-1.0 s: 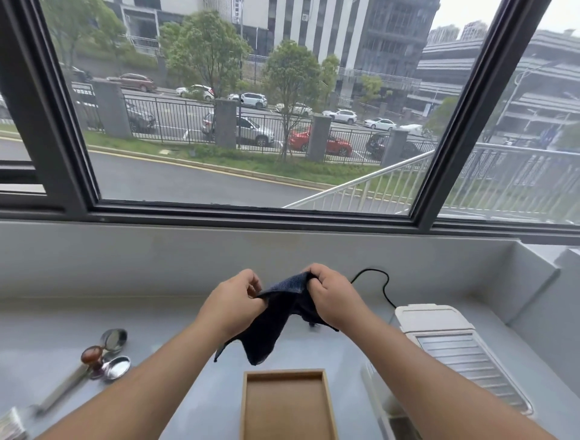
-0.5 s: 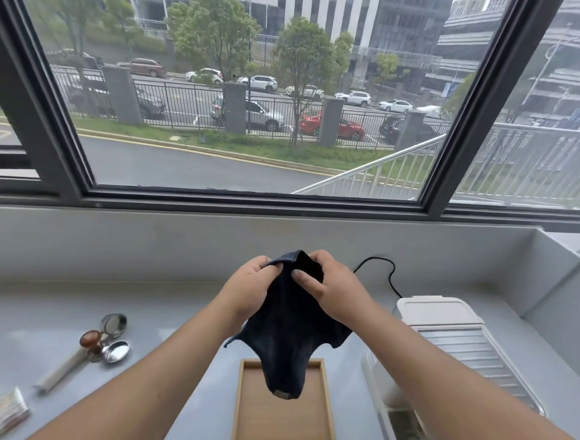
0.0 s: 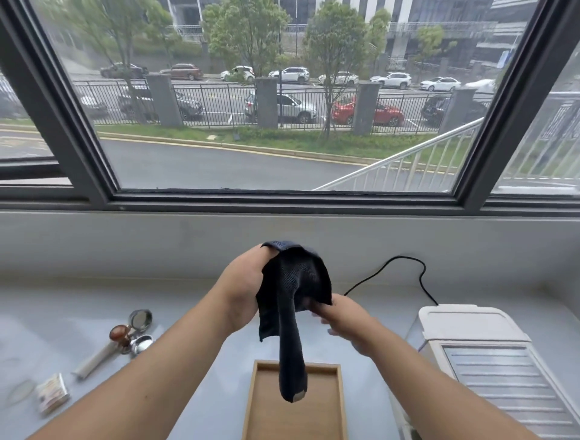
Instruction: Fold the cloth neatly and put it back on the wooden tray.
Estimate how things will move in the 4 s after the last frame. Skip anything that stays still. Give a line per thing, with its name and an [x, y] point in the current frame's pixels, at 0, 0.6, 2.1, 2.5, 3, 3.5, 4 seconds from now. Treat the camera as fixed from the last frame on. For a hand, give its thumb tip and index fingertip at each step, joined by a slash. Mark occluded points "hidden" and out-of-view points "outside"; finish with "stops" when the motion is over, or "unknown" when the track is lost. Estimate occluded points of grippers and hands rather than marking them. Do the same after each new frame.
dark blue cloth: [290, 299] [269, 302] [289, 306] [292, 304] [286, 307] [288, 313] [288, 303]
left hand: [277, 249]/[295, 253] [236, 244]/[248, 246] [239, 288]/[240, 272] [240, 290]/[240, 280] [235, 288]/[230, 292] [239, 285]/[234, 290] [247, 285]/[238, 291]
right hand: [302, 298]/[305, 308] [303, 291]/[291, 292] [341, 290]/[333, 278] [346, 287]/[349, 254] [344, 294]/[351, 301] [333, 281]/[335, 291] [318, 265]/[322, 274]

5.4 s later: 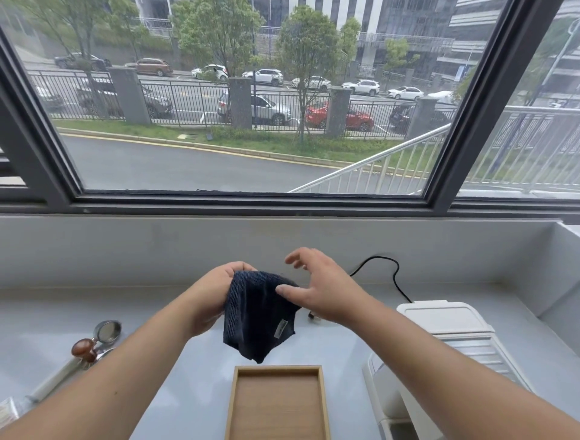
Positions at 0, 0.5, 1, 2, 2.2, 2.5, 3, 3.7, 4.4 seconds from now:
dark blue cloth: [258, 313] [253, 317] [258, 300] [279, 275] [284, 272] [285, 272] [283, 320] [278, 387] [275, 425]
left hand: [260, 291]/[260, 285] [256, 283]/[257, 272] [256, 279]/[263, 275] [254, 255]/[267, 244] [262, 249]/[271, 247] [265, 267]/[267, 258] [259, 316]/[255, 303] [259, 380]/[253, 368] [256, 417]/[246, 402]
right hand: [279, 286]/[285, 264] [279, 302]/[281, 291] [262, 307]/[276, 296] [298, 271]/[287, 266] [307, 257]/[297, 252] [306, 262]/[304, 256] [301, 318]/[304, 314] [297, 380]/[303, 375] [296, 417]/[303, 416]

